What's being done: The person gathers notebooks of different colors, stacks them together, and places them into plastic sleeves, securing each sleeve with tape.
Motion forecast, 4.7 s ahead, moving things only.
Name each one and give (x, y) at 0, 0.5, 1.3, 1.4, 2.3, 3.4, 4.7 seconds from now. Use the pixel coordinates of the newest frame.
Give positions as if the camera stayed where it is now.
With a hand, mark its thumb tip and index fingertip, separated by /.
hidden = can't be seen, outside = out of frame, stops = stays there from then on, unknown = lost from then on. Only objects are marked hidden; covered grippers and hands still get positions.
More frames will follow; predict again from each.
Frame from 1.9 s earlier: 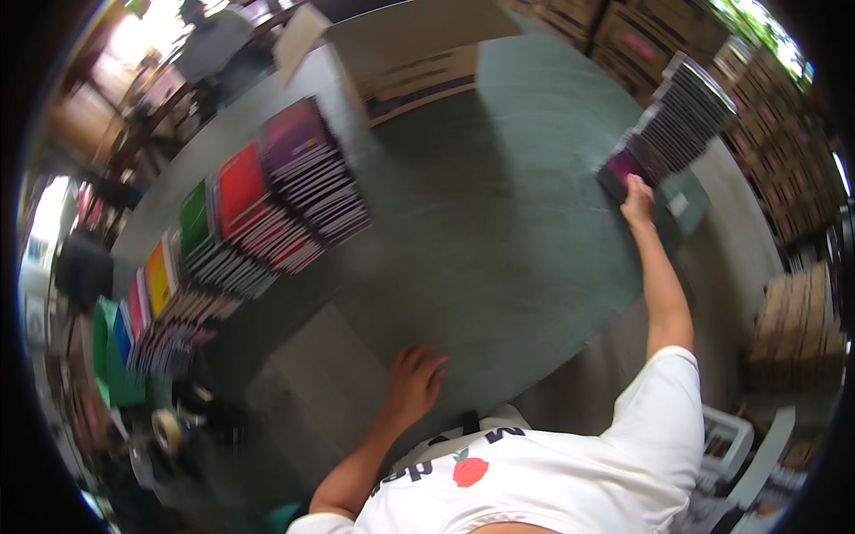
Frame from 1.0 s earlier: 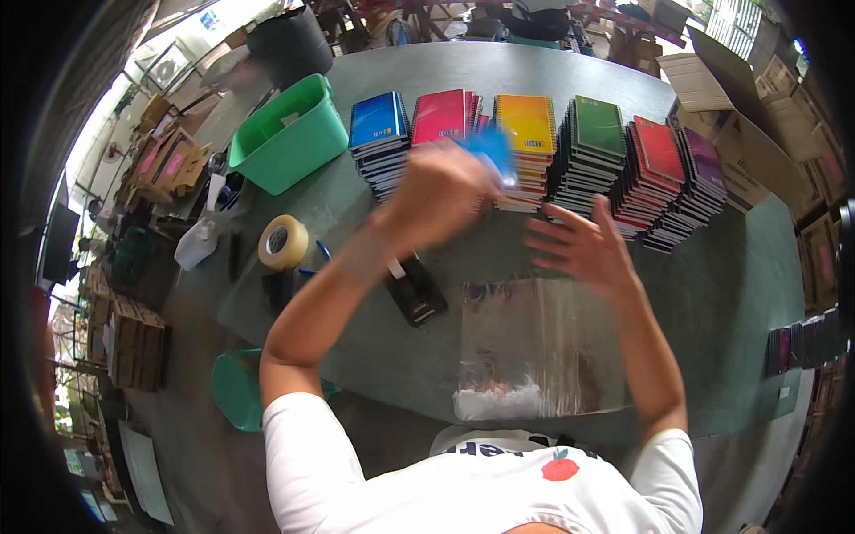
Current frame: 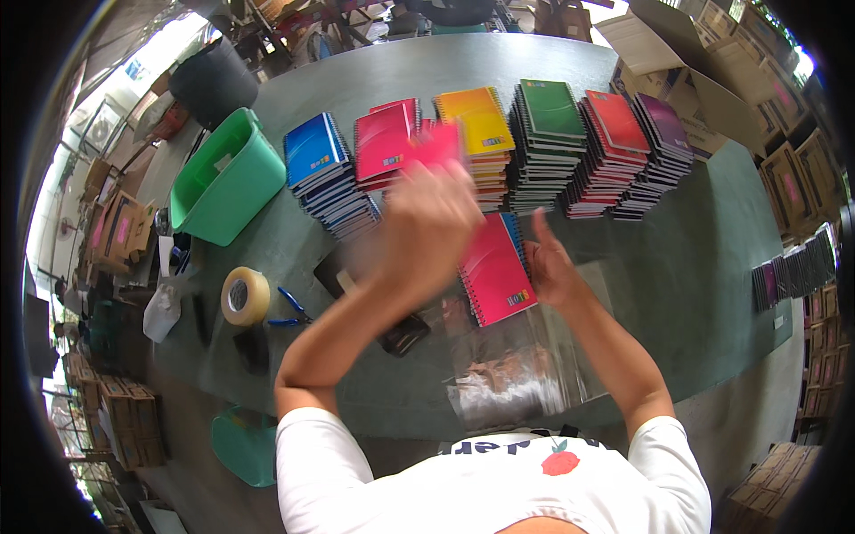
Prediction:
bundle of assorted spiral notebooks: (497, 268) (555, 280) (583, 281) (589, 284) (638, 281) (677, 289) (541, 346)
left hand: (457, 197)/(449, 197) (531, 253)/(528, 248) (559, 141)/(560, 131) (564, 130)/(574, 120) (617, 157)/(612, 123) (689, 160)/(696, 149) (554, 379)/(515, 324)
right hand: (521, 225)/(488, 238) (562, 237)/(543, 235) (597, 273)/(580, 260) (609, 270)/(587, 261) (659, 272)/(638, 263) (696, 275)/(674, 275) (535, 382)/(551, 313)

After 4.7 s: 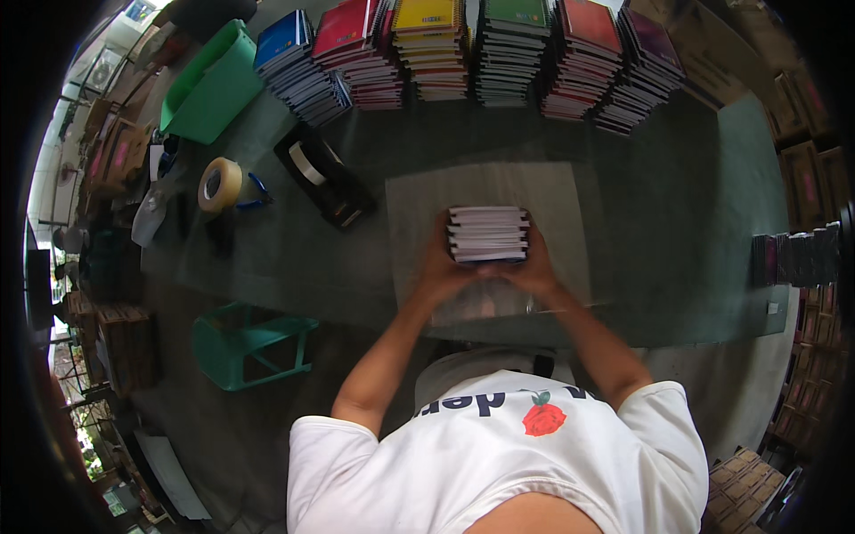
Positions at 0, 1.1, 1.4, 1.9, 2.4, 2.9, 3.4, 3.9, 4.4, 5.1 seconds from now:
bundle of assorted spiral notebooks: (488, 234) (529, 215) (528, 221) (523, 224) (520, 222) (520, 222) (520, 222) (515, 229) stops
left hand: (500, 274)/(462, 207) (545, 264)/(522, 225) (538, 252)/(516, 237) (530, 245)/(513, 236) (592, 303)/(586, 299) (578, 291)/(584, 287) (570, 301)/(574, 290) (559, 186)/(549, 166) (531, 168)/(542, 174) (499, 184)/(505, 177)
right hand: (478, 274)/(508, 205) (541, 226)/(536, 232) (533, 229)/(547, 254) (526, 230)/(555, 262) (597, 197)/(592, 230) (592, 283)/(586, 290) (593, 264)/(593, 254) (526, 260)/(525, 234) (527, 262)/(527, 236) (525, 267)/(526, 227)

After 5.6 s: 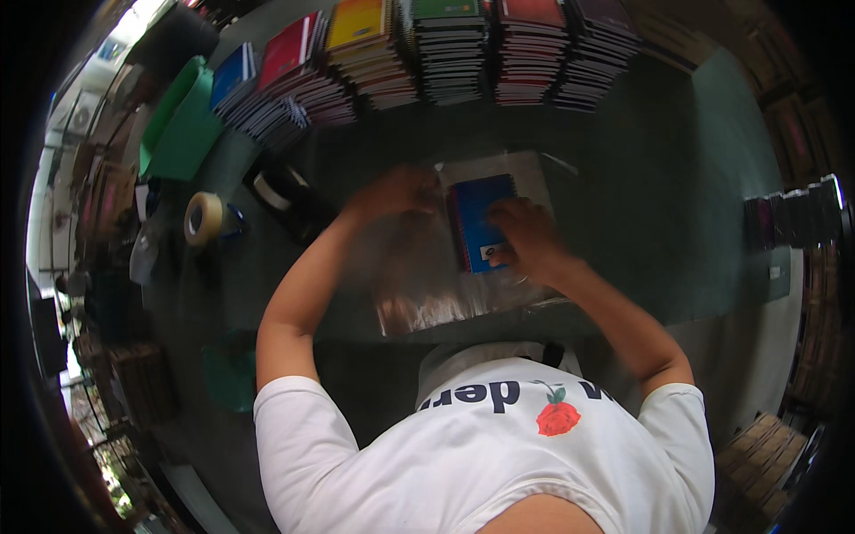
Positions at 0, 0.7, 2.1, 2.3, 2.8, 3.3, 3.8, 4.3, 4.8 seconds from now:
bundle of assorted spiral notebooks: (485, 223) (483, 224) (481, 227) (482, 226) (484, 226) (481, 224) (489, 233) (492, 239) (495, 238)
clear plastic sleeve: (468, 240) (473, 237) (482, 241) (484, 238) (488, 240) (482, 233) (490, 242) (492, 247) (495, 248)
left hand: (430, 204)/(429, 191) (440, 234)/(445, 239) (462, 291)/(460, 278) (299, 233)/(299, 240) (315, 246)/(316, 245) (474, 220)/(459, 207) (486, 262)/(463, 205) (469, 291)/(486, 259) (485, 241)/(484, 237)
right hand: (498, 262)/(491, 220) (490, 263)/(485, 201) (492, 257)/(496, 232) (489, 242)/(489, 224) (496, 243)/(487, 177) (494, 234)/(509, 175) (496, 271)/(505, 203) (524, 268)/(541, 229) (513, 266)/(494, 253)

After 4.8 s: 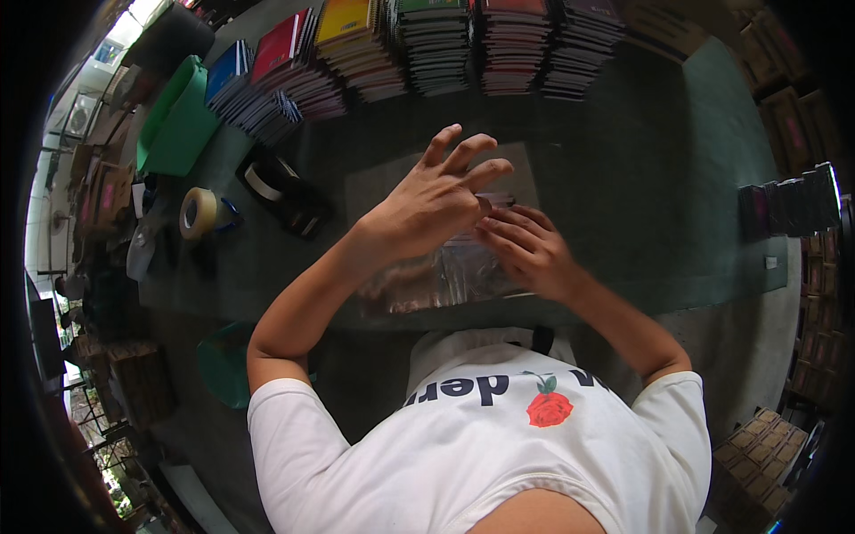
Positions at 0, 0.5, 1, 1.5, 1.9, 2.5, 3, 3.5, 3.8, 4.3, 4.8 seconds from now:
bundle of assorted spiral notebooks: (481, 220) (472, 224) (480, 223) (473, 227) (478, 219) (477, 222) (479, 233) (464, 229) (483, 225) (479, 227) (477, 232)
clear plastic sleeve: (481, 230) (472, 229) (480, 230) (474, 234) (478, 227) (479, 228) (481, 239) (462, 229) (483, 225) (479, 229) (477, 237)
left hand: (471, 224)/(469, 219) (477, 242)/(462, 206) (461, 235)/(468, 211) (295, 210)/(294, 219) (304, 221)/(310, 224) (471, 231)/(470, 255) (547, 288)/(540, 283) (479, 228)/(472, 206) (475, 284)/(474, 233) (472, 285)/(487, 268) (458, 235)/(455, 231)
right hand: (500, 250)/(481, 236) (483, 255)/(484, 236) (489, 222)/(481, 205) (502, 245)/(482, 239) (507, 241)/(488, 235) (508, 244)/(490, 237) (460, 231)/(426, 176) (491, 222)/(477, 198) (554, 222)/(540, 198) (516, 249)/(511, 225) (504, 250)/(487, 232)

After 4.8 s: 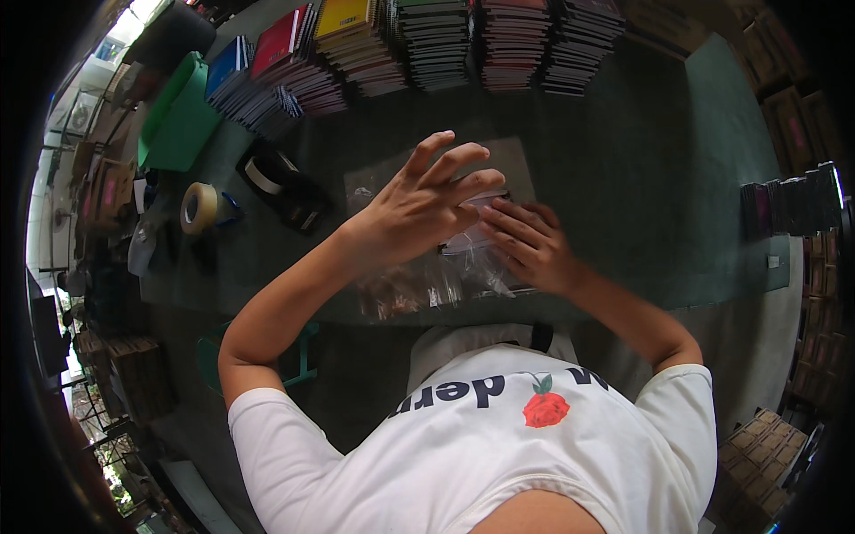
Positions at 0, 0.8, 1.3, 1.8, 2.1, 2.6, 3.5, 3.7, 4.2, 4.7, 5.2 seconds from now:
bundle of assorted spiral notebooks: (474, 224) (481, 225) (468, 232) (468, 223) (477, 225) (468, 234) (468, 245) (474, 242) (469, 233) (643, 216) (761, 192)
clear plastic sleeve: (474, 230) (481, 227) (468, 235) (468, 223) (477, 229) (469, 236) (467, 250) (476, 246) (470, 235) (643, 216) (761, 192)
left hand: (455, 228)/(453, 224) (450, 205)/(463, 180) (458, 250)/(468, 227) (475, 233)/(448, 175) (470, 216)/(471, 195) (468, 262)/(471, 246) (313, 232)/(315, 238) (445, 243)/(450, 248) (463, 251)/(428, 236) (615, 291)/(631, 269) (601, 259)/(610, 246)
right hand: (502, 244)/(485, 225) (498, 250)/(487, 236) (497, 252)/(485, 233) (479, 224)/(490, 195) (493, 221)/(487, 192) (486, 247)/(463, 225) (481, 238)/(460, 213) (488, 241)/(463, 206) (473, 209)/(477, 179) (629, 236)/(648, 198) (751, 220)/(770, 198)

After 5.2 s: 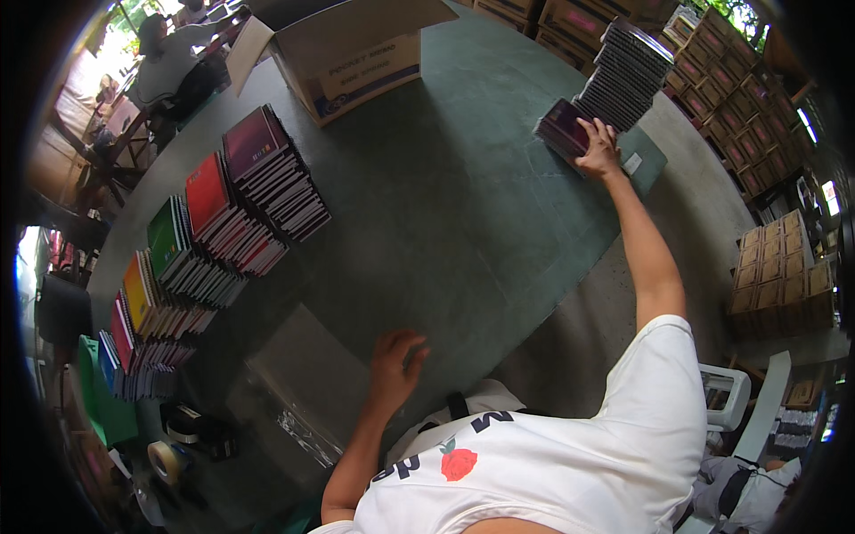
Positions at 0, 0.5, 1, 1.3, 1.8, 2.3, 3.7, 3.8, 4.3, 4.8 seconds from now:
bundle of assorted spiral notebooks: (566, 131) (563, 153) stops
clear plastic sleeve: (566, 131) (563, 153) stops
blue-handled pliers: (183, 455) (183, 455) (183, 455) (183, 455) (196, 482) (245, 400) stops
bundle of pink and blue notebooks: hidden hidden hidden hidden hidden hidden (214, 381) (218, 365) (228, 371) (254, 356)
left hand: (429, 354)/(425, 341) (324, 379)/(316, 370) (218, 474)/(213, 469) (197, 458)/(187, 446) (208, 490)/(205, 490) (248, 414)/(243, 414) (127, 356)/(115, 349) (123, 354)/(117, 347) (152, 315)/(151, 300) (157, 306)/(149, 291)
right hand: (579, 161)/(583, 123) (466, 207)/(455, 179) (295, 436)/(277, 415) unknown

